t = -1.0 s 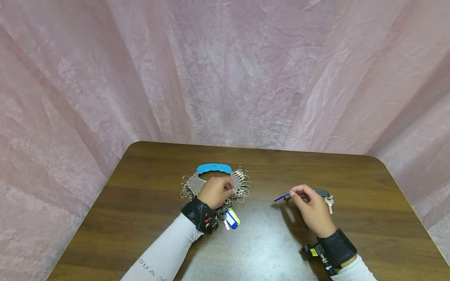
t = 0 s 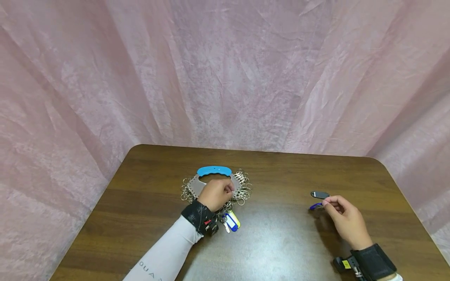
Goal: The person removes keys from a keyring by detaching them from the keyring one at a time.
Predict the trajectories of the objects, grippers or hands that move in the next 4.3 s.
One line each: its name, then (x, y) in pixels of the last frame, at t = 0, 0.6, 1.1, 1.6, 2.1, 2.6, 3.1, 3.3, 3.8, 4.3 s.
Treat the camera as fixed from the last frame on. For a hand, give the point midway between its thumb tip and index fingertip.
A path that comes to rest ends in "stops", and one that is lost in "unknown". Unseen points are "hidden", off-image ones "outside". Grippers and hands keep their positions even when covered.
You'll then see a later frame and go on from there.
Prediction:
left hand: (230, 192) (231, 192) (231, 191) (232, 191) (227, 195) (222, 206) (221, 213) (221, 212) (221, 209) (224, 204)
right hand: (320, 201) (325, 198) (326, 199) (325, 202) (327, 198) (315, 194) (300, 194) (295, 194) (281, 200) (266, 204)

